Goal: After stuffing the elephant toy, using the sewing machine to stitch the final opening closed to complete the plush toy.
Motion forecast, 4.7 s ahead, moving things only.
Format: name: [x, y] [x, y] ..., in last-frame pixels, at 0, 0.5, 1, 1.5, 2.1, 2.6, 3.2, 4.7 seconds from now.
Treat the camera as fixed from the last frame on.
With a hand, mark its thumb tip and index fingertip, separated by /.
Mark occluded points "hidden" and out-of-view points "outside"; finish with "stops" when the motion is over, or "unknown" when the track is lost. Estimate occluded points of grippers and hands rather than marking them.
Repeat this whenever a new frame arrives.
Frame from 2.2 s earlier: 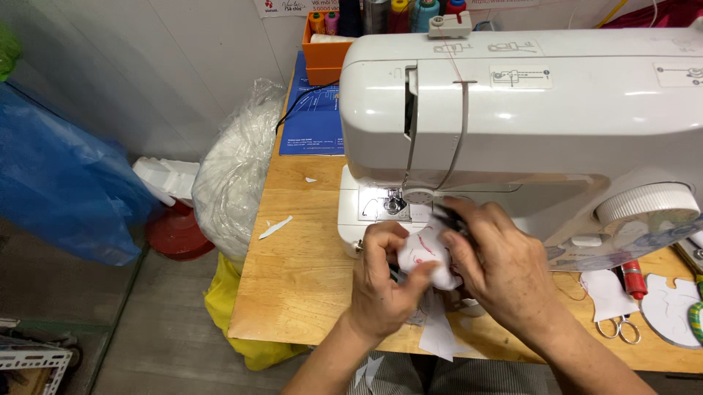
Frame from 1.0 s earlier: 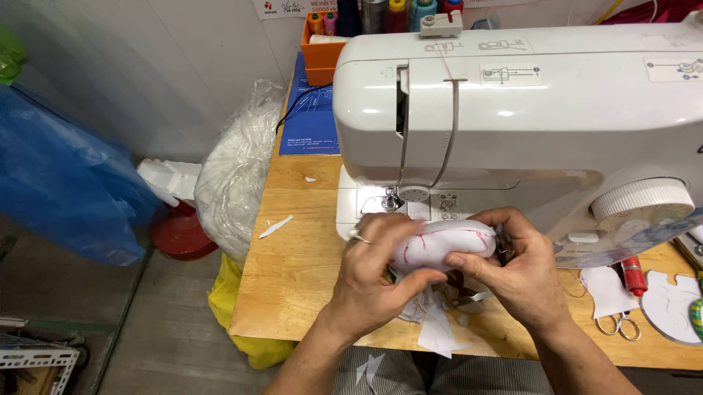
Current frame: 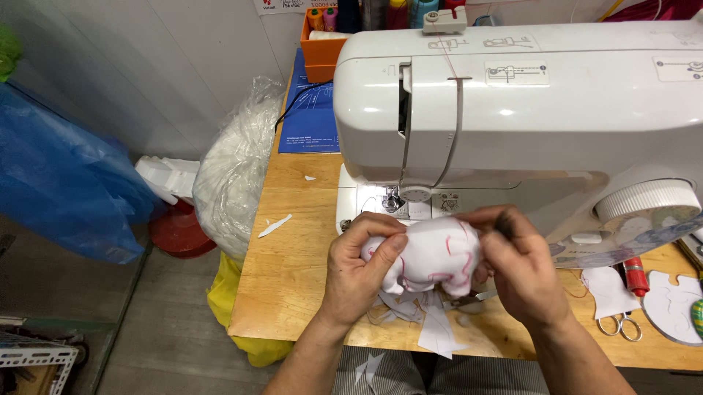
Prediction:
white stuffed elephant toy with pink markings: [426, 255] [438, 254] [441, 248] [437, 250] [438, 252] [435, 297] [439, 257] [423, 263]
black thread snips: [502, 228] [480, 248] [476, 246] [472, 234] [490, 237] [501, 272] [504, 272] [503, 280]
left hand: [405, 245]/[403, 240] [416, 257]/[414, 242] [435, 258]/[444, 252] [441, 259]/[432, 230] [429, 243]/[428, 245] [423, 236]/[420, 236] [427, 288]/[403, 220] [439, 293]/[409, 242]
right hand: [479, 248]/[468, 232] [445, 274]/[448, 232] [446, 270]/[445, 227] [456, 258]/[447, 224] [470, 258]/[462, 224] [467, 269]/[456, 259] [465, 287]/[472, 237] [504, 303]/[497, 252]

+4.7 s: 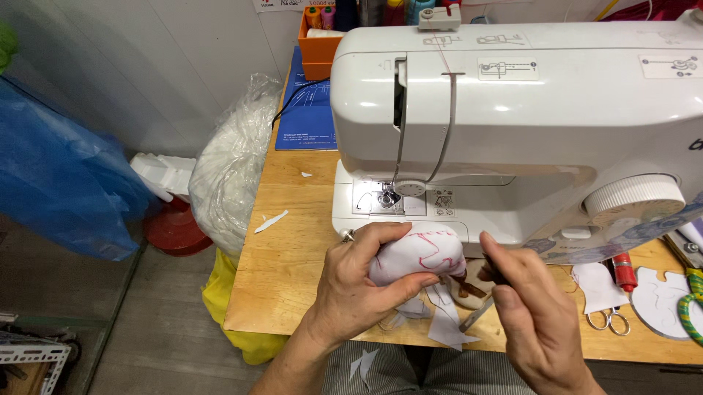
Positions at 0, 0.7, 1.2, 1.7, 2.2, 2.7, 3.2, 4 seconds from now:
black thread snips: [494, 271] [466, 268] [464, 264] [461, 260] [470, 272] [465, 268] [465, 266] [477, 266]
left hand: [432, 283]/[404, 234] [442, 291]/[409, 240] [447, 294]/[415, 242] [451, 290]/[419, 241] [449, 285]/[420, 236] [451, 289]/[428, 239] [447, 290]/[426, 239] [446, 293]/[427, 241]
right hand: [495, 294]/[489, 244] [468, 280]/[470, 247] [469, 280]/[471, 246] [476, 273]/[470, 248] [472, 286]/[473, 261] [473, 282]/[466, 256] [473, 282]/[464, 256] [482, 279]/[477, 253]

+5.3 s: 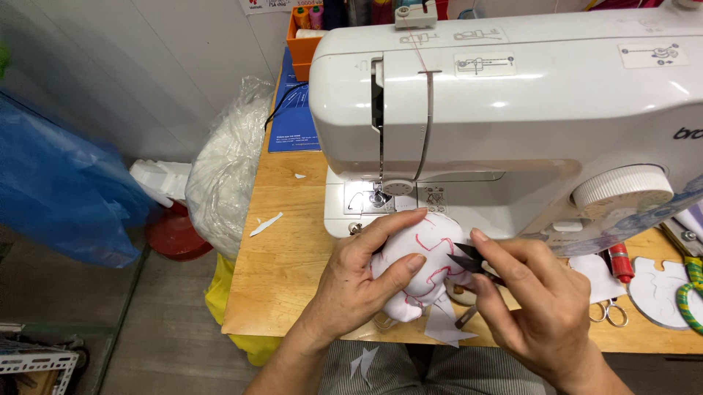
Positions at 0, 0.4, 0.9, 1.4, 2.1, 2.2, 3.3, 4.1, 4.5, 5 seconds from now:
white stuffed elephant toy with pink markings: [421, 259] [420, 263] [420, 265] [420, 258] [420, 259] [424, 260] [430, 261] [441, 241] [433, 249] [435, 248]
black thread snips: [475, 263] [470, 259] [463, 255] [473, 265] [455, 253] [478, 249] [531, 224] [507, 243] [519, 237] [507, 225]
left hand: [419, 265]/[421, 220] [424, 275]/[424, 226] [425, 277]/[423, 228] [423, 271]/[415, 219] [427, 273]/[418, 220] [425, 272]/[416, 219] [420, 266]/[418, 219] [439, 266]/[437, 264] [401, 256]/[397, 238] [418, 278]/[397, 222]
right hand: [481, 277]/[481, 241] [475, 273]/[480, 238] [469, 271]/[471, 238] [471, 277]/[476, 248] [461, 269]/[461, 251] [492, 258]/[481, 242] [503, 226]/[486, 246] [457, 245]/[489, 257] [472, 240]/[492, 258] [478, 251]/[480, 222]

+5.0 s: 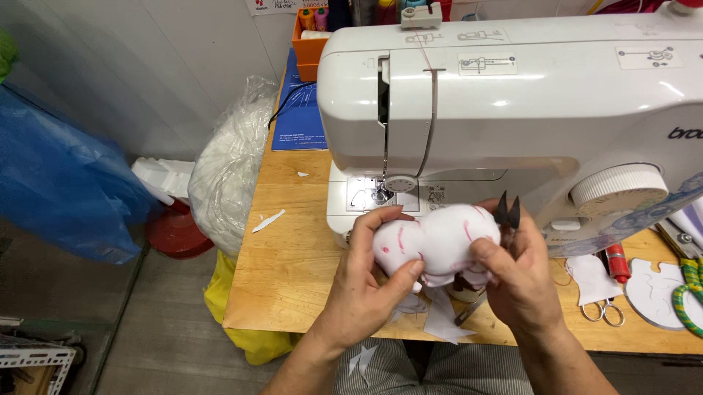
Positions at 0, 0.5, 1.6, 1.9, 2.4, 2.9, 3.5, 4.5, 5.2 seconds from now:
white stuffed elephant toy with pink markings: [436, 242] [444, 244] [443, 246] [442, 246] [428, 258] [426, 258] [428, 260] [434, 255] [442, 256]
black thread snips: [506, 222] [521, 220] [518, 236] [518, 232] [534, 265] [499, 268] [478, 262] [543, 286] [523, 261]
left hand: [419, 270]/[400, 216] [422, 277]/[407, 212] [413, 266]/[415, 263] [432, 285]/[417, 236] [422, 280]/[417, 230] [428, 279]/[426, 232] [430, 282]/[423, 231] [429, 283]/[420, 231] [418, 276]/[420, 258]
right hand: [478, 246]/[480, 219] [489, 247]/[487, 216] [476, 265]/[479, 231] [481, 257]/[481, 227] [480, 273]/[483, 229] [474, 261]/[469, 265] [485, 278]/[476, 241] [516, 276]/[513, 271] [462, 282]/[465, 233]

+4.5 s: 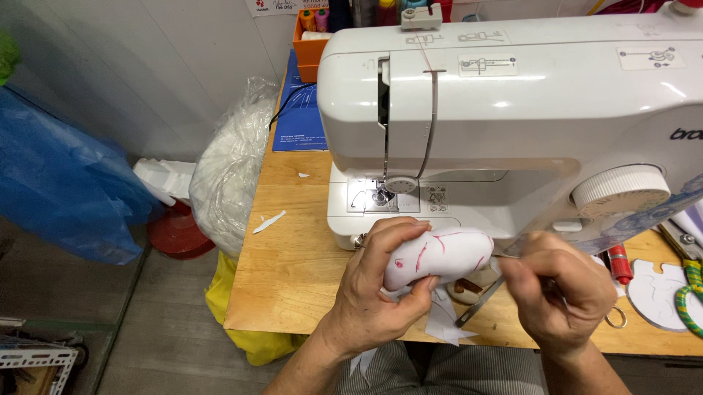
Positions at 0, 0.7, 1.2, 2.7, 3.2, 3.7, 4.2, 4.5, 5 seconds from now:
white stuffed elephant toy with pink markings: [436, 256] [444, 257] [442, 260] [446, 253] [450, 249] [449, 248] [437, 238] [432, 239] [438, 249]
black thread snips: [545, 286] [525, 261] [581, 237] [519, 240] [522, 234] [515, 232] [510, 237] [500, 238] [509, 243]
left hand: [431, 284]/[421, 232] [419, 277]/[422, 258] [417, 287]/[419, 247] [422, 278]/[407, 214] [418, 272]/[402, 208] [417, 266]/[405, 203] [412, 257]/[392, 205] [403, 250]/[393, 209] [432, 283]/[409, 211]
right hand: [518, 277]/[515, 271] [463, 282]/[466, 234] [537, 234]/[527, 259] [468, 277]/[463, 231] [471, 272]/[465, 228] [467, 267]/[462, 225] [469, 250]/[464, 212] [466, 251]/[460, 211] [469, 250]/[464, 231]

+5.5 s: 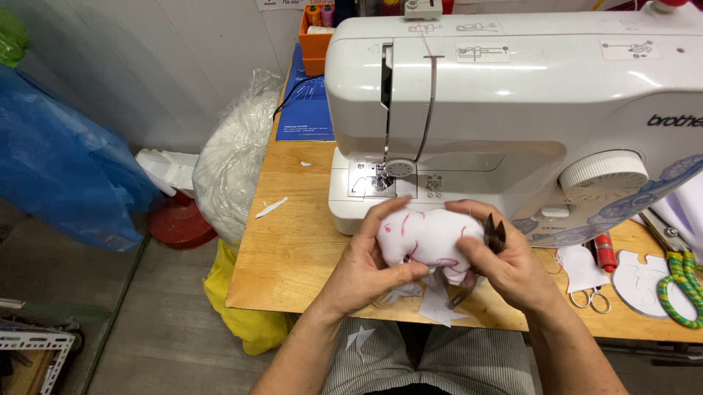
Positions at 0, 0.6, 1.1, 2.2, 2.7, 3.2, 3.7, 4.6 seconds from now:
white stuffed elephant toy with pink markings: [432, 239] [427, 239] [431, 248] [426, 232] [424, 230] [407, 220] [399, 212] [419, 220]
black thread snips: [494, 236] [490, 250] [489, 247] [494, 226] [488, 224] [465, 189] [447, 259] hidden
left hand: [424, 277]/[403, 201] [426, 281]/[416, 213] [430, 279]/[427, 245] [410, 252]/[400, 200] [416, 251]/[402, 205] [390, 230]/[376, 191] [382, 224]/[367, 187] [400, 241]/[386, 194]
right hand: [456, 255]/[453, 211] [447, 294]/[452, 215] [446, 290]/[441, 248] [455, 259]/[452, 226] [448, 258]/[445, 221] [470, 216]/[465, 182] [465, 267]/[455, 250] [442, 232]/[442, 198]

